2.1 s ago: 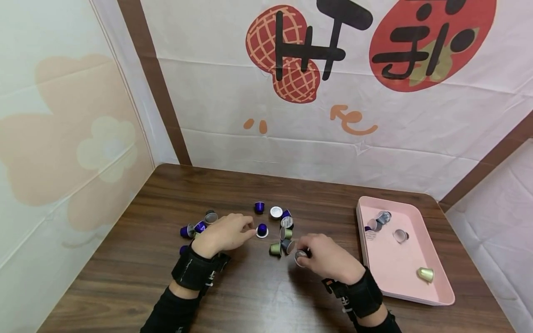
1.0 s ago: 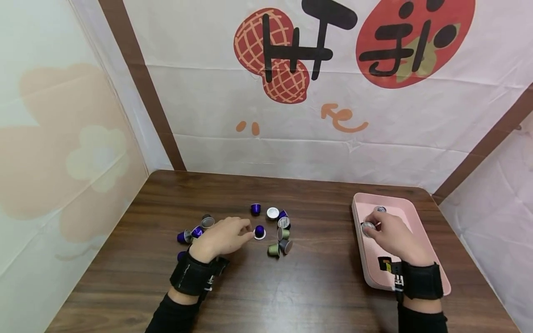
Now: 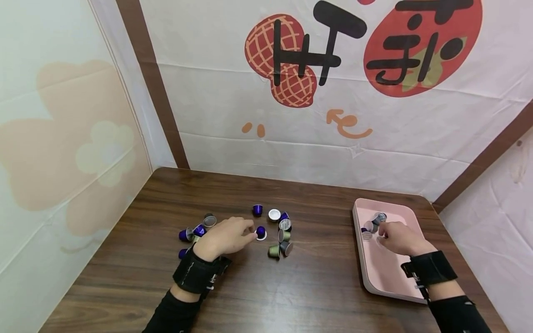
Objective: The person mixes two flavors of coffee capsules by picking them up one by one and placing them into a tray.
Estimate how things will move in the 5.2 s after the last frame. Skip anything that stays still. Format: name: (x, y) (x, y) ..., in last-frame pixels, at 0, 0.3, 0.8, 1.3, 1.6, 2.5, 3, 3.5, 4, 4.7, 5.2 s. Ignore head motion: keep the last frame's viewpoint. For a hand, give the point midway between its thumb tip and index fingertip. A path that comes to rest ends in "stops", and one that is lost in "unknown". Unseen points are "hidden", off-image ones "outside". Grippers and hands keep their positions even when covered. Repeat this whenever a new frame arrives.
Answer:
gray coffee capsule: (286, 249) (286, 249) (286, 249) (286, 249) (285, 248) (286, 251) (289, 253) (322, 240) (362, 229) (390, 234) (394, 246)
right hand: (368, 238) (362, 234) (319, 234) (280, 243) (270, 249) (274, 252) (275, 254) (307, 242) (345, 229) (374, 233) (372, 231)

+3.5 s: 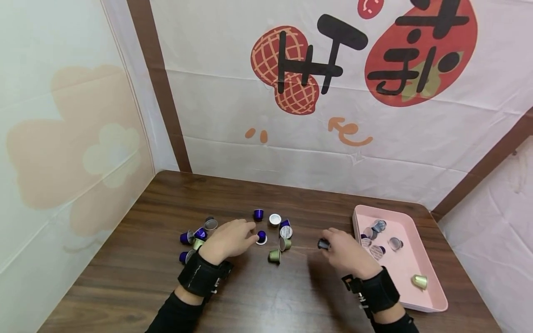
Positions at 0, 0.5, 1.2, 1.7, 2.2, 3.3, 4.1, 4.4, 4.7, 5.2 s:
gray coffee capsule: (323, 244) (362, 234) (390, 240) (394, 251) stops
green coffee capsule: (286, 244) (286, 244) (286, 244) (286, 244) (286, 244) (285, 244) (291, 249) (292, 249) (299, 244) (320, 233)
right hand: (308, 246) (345, 233) (374, 239) (373, 236) (341, 231) (271, 246) (279, 251) (280, 251) (285, 245) (305, 234)

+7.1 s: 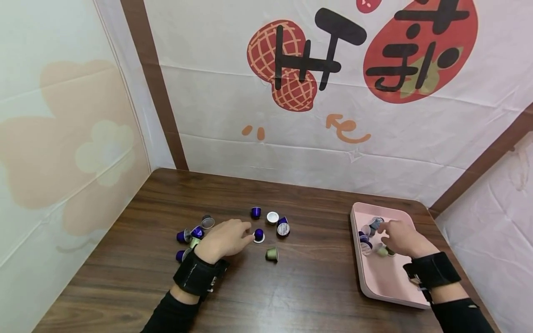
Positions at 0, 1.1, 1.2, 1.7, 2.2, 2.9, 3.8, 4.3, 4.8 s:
green coffee capsule: (272, 254) (272, 254) (272, 254) (273, 254) (274, 258) (290, 252) (351, 238) (380, 242) (370, 269)
right hand: (368, 237) (276, 244) (271, 245) (262, 253) (261, 260) (274, 253) (335, 239) (364, 244) (367, 247)

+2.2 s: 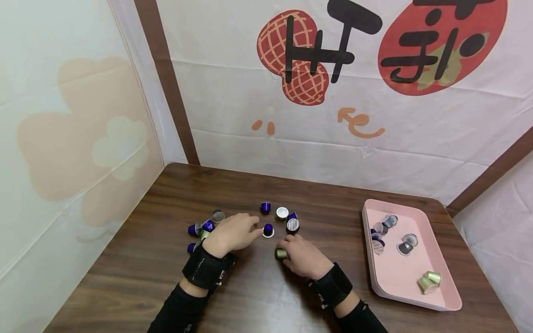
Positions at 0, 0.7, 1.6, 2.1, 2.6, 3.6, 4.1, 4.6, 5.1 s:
green coffee capsule: (282, 253) (299, 248) (361, 235) (392, 240) (382, 268) stops
purple coffee capsule: (293, 225) (293, 225) (293, 225) (293, 225) (293, 225) (293, 225) (293, 225) (293, 228) (296, 235)
right hand: (269, 255) (283, 249) (346, 236) (376, 243) (379, 245) (314, 231) (286, 225) (279, 228) (282, 237)

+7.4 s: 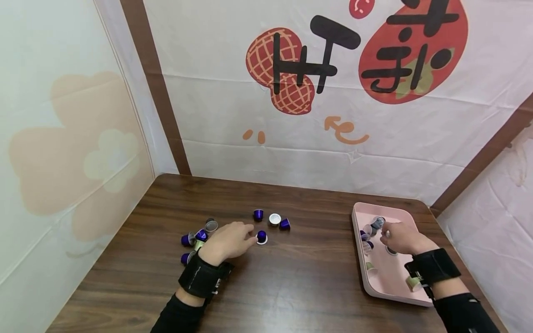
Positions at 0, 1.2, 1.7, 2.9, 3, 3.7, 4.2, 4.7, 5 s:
purple coffee capsule: (386, 235) hidden hidden (372, 261) stops
purple coffee capsule: (285, 225) (285, 225) (285, 225) (282, 229) (282, 229) (287, 237) (293, 236) (320, 229) (346, 221)
right hand: (370, 237) (326, 222) (301, 223) (271, 230) (271, 231) (273, 238) (281, 239) (307, 231) (331, 224)

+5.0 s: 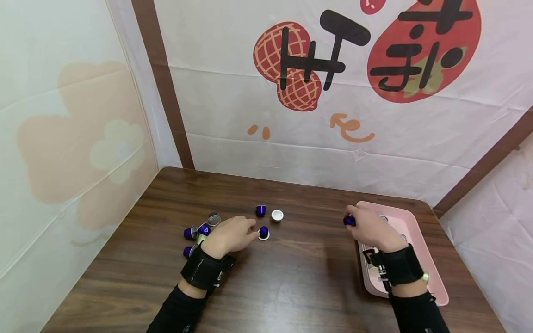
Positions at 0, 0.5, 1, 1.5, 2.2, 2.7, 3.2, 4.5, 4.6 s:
purple coffee capsule: (350, 220) (382, 224) (378, 237) stops
purple coffee capsule: (189, 233) (189, 233) (189, 233) (189, 233) (189, 233) (189, 233) (190, 229) (196, 218) (205, 217)
left hand: (246, 233) (246, 233) (245, 231) (242, 226) (214, 218) (186, 218) (185, 229) (190, 222) (199, 221)
right hand: (334, 222) (366, 226) (374, 231) (364, 226) (304, 229) stops

